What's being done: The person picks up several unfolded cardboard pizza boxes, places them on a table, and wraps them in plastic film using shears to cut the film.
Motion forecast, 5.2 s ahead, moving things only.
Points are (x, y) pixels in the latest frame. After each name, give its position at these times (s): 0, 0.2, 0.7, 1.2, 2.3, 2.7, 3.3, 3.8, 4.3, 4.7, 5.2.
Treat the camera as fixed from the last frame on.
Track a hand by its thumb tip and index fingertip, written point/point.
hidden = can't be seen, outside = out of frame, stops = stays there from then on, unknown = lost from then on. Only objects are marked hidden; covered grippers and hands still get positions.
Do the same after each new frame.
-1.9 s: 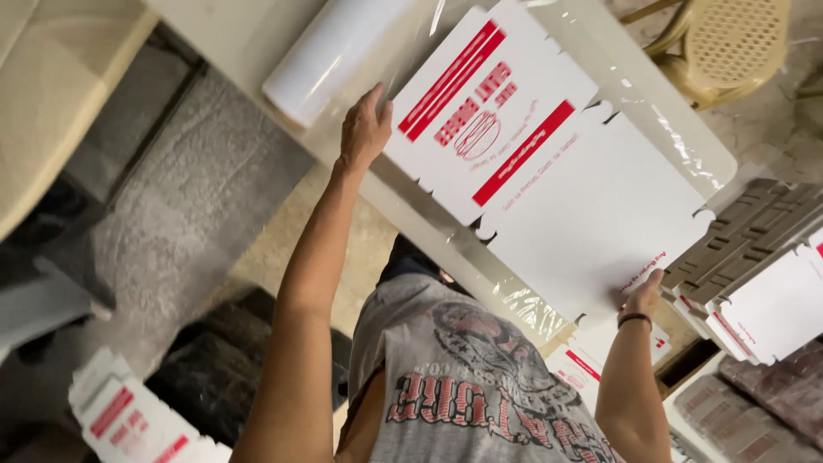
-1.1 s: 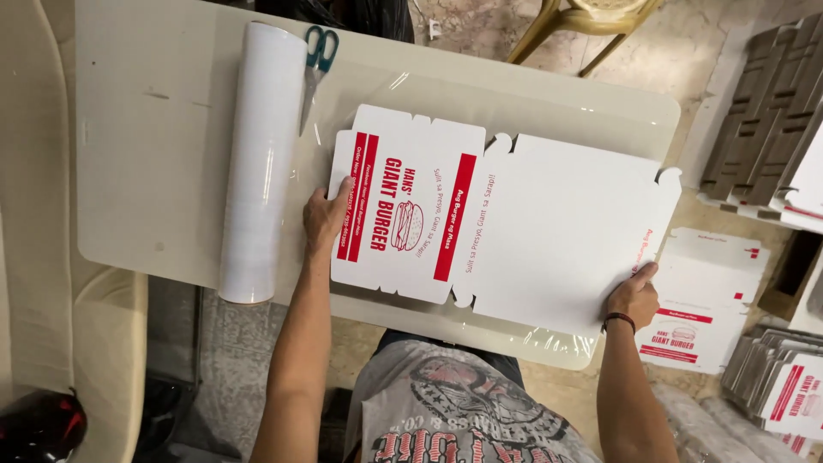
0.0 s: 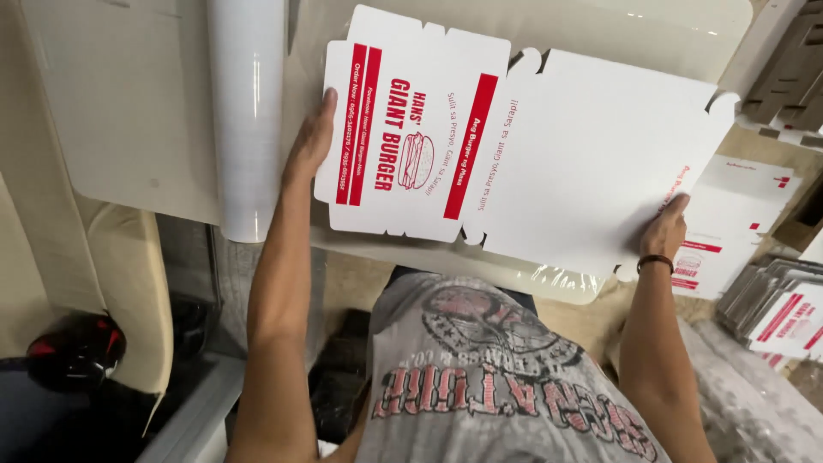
bundle of flat white Giant Burger boxes: (514, 148) (512, 158) (514, 155) (515, 162) (517, 162) (495, 162) (488, 152) (497, 159) (492, 152) (489, 164) (498, 160)
left hand: (333, 87)/(357, 115) (334, 98)/(345, 143) (353, 115)/(339, 142) (365, 116)/(344, 139) (338, 115)/(344, 125) (354, 117)/(338, 121) (368, 138)/(336, 128) (324, 180)/(293, 148) (355, 218)/(340, 208) (357, 218)/(343, 213) (366, 220)/(351, 213)
right hand: (689, 197)/(655, 209) (687, 199)/(654, 225) (686, 198)/(654, 222) (677, 200)/(651, 221) (681, 202)/(648, 229) (683, 200)/(660, 220) (645, 198)/(650, 215) (670, 263)/(669, 253) (601, 261)/(611, 263) (611, 264)/(623, 267) (613, 267)/(626, 280)

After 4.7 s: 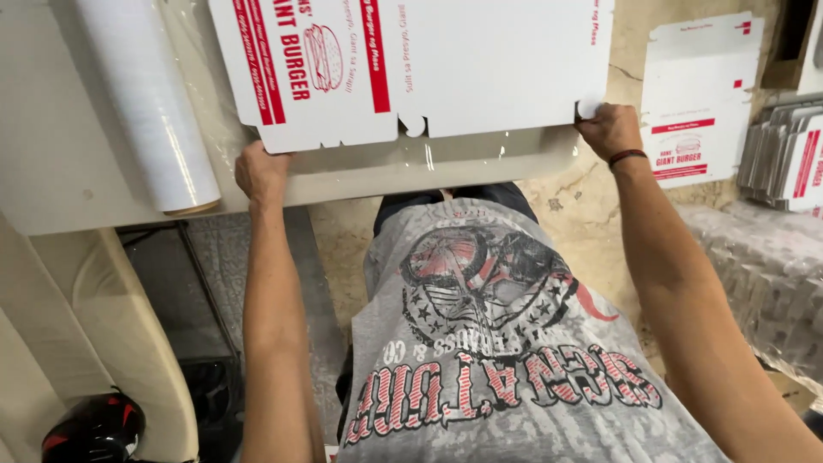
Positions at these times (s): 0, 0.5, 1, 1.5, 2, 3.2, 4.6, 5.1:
bundle of flat white Giant Burger boxes: (414, 58) (423, 53) (394, 10) stops
left hand: (293, 151)/(278, 150) (302, 149)/(287, 150) (261, 189)/(255, 203) (540, 36)/(544, 2) (665, 40)/(661, 22) outside outside unknown
right hand: (577, 118)/(591, 118) (580, 121)/(600, 131) (606, 167)/(616, 149) (711, 256)/(708, 260) (773, 144)/(758, 151) outside outside outside

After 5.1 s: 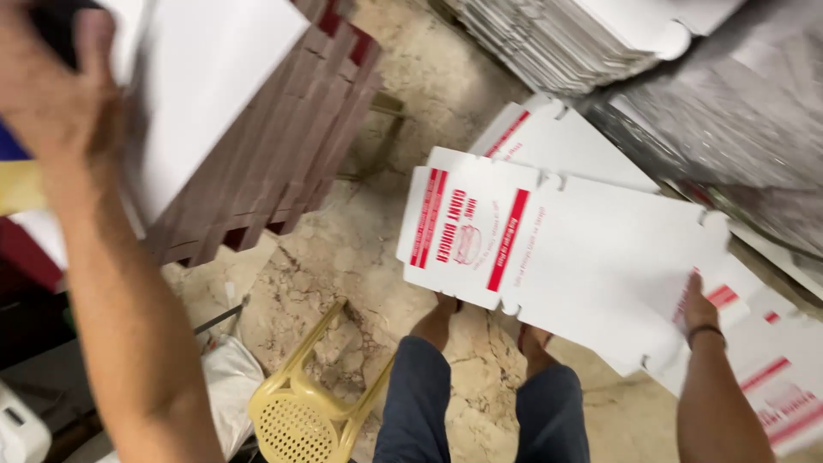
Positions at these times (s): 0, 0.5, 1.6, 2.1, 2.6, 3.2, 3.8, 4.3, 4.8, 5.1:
bundle of flat white Giant Burger boxes: (553, 255) (547, 252) (557, 380) outside outside outside outside outside outside outside
left hand: (96, 13)/outside (382, 228)/(392, 213) (283, 417)/(303, 374) outside outside outside outside outside outside outside

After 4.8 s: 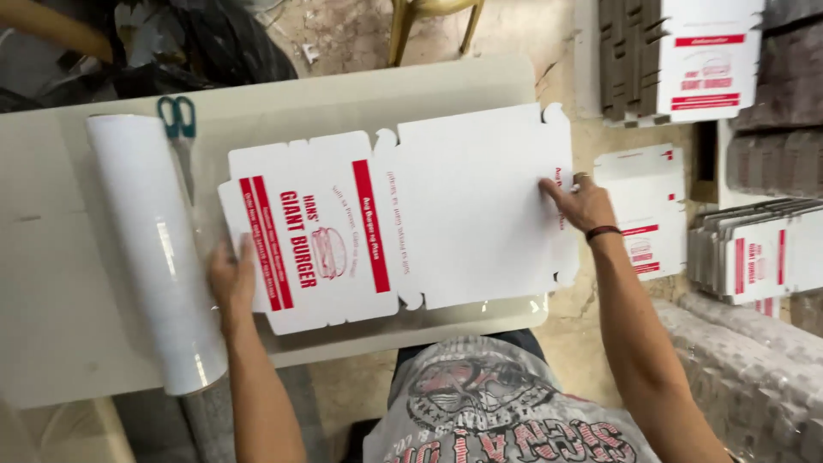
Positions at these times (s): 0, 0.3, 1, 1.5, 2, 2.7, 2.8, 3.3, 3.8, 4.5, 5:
bundle of flat white Giant Burger boxes: (401, 221) (407, 229) (400, 216) (384, 202) (391, 193) (412, 191) (414, 185) (392, 194) stops
left hand: (256, 241)/(236, 249) (263, 241)/(253, 253) (256, 272)/(224, 266) (294, 336)/(275, 323) (303, 335)/(285, 328) (300, 321)/(278, 321) (301, 324)/(280, 322) (309, 335)/(289, 334) (428, 339)/(417, 328) (367, 309)/(366, 318) (360, 298)/(364, 306)
right hand: (543, 179)/(573, 182) (545, 196)/(568, 217) (554, 213)/(578, 217) (543, 292)/(562, 280) (542, 284)/(557, 281) (542, 280)/(571, 289) (544, 275)/(566, 280) (582, 298)/(582, 282) (661, 175)/(663, 160) (376, 123)/(367, 102) (333, 165)/(334, 132)

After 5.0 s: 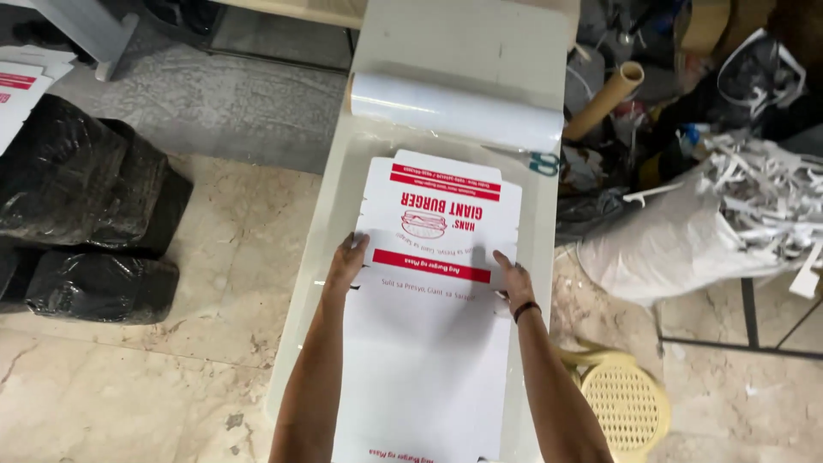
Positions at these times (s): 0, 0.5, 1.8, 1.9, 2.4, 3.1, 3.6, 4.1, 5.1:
bundle of flat white Giant Burger boxes: (430, 298) (431, 299) (426, 349) stops
sheet of clear plastic film: (301, 391) (301, 391) (301, 391) (301, 391) (301, 391) (301, 391) (301, 391) (412, 447) (416, 432)
left hand: (370, 235)/(353, 236) (380, 234)/(360, 236) outside outside/(287, 459) (313, 460)/(301, 425) (316, 434)/(314, 429) outside (322, 436)/(317, 412) (304, 399)/(307, 413)
right hand: (491, 252)/(508, 264) (492, 248)/(505, 260) outside outside outside/(503, 462) outside outside outside/(504, 453) (536, 446)/(541, 440)

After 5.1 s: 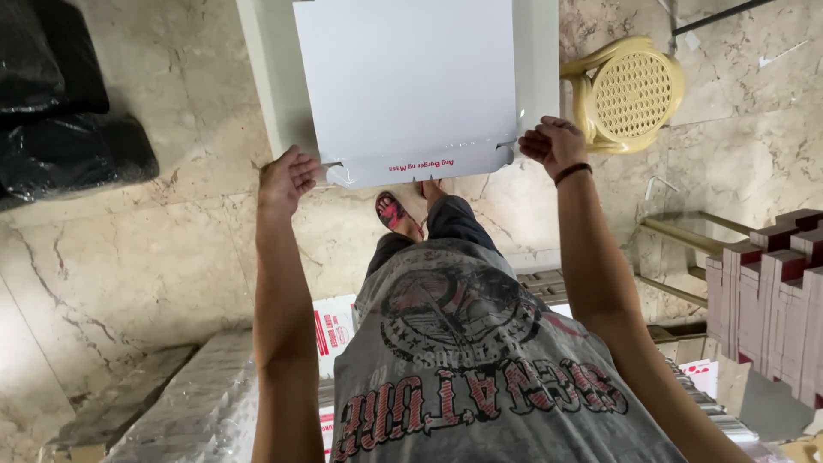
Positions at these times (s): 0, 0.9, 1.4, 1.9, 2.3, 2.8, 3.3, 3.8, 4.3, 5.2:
sheet of clear plastic film: (422, 157) (366, 147) (342, 167) (328, 182) (330, 163) (422, 141) (464, 130) (480, 132) (474, 110) (371, 125)
left hand: (298, 147)/(307, 160) (297, 141)/(300, 134) (292, 182)/(281, 149) (333, 174)/(336, 166) (324, 167)/(313, 166) (309, 169)/(301, 164) (498, 151)/(495, 148) (516, 145)/(515, 131) (372, 167)/(350, 123) (332, 186)/(332, 172)
right hand: (540, 128)/(545, 121) (458, 133)/(461, 124) (341, 199)/(349, 187) (323, 204)/(337, 190) (320, 186)/(300, 153) (532, 155)/(531, 133) (517, 162)/(522, 161) (507, 149)/(508, 150) (513, 141)/(511, 128) (496, 150)/(513, 136)

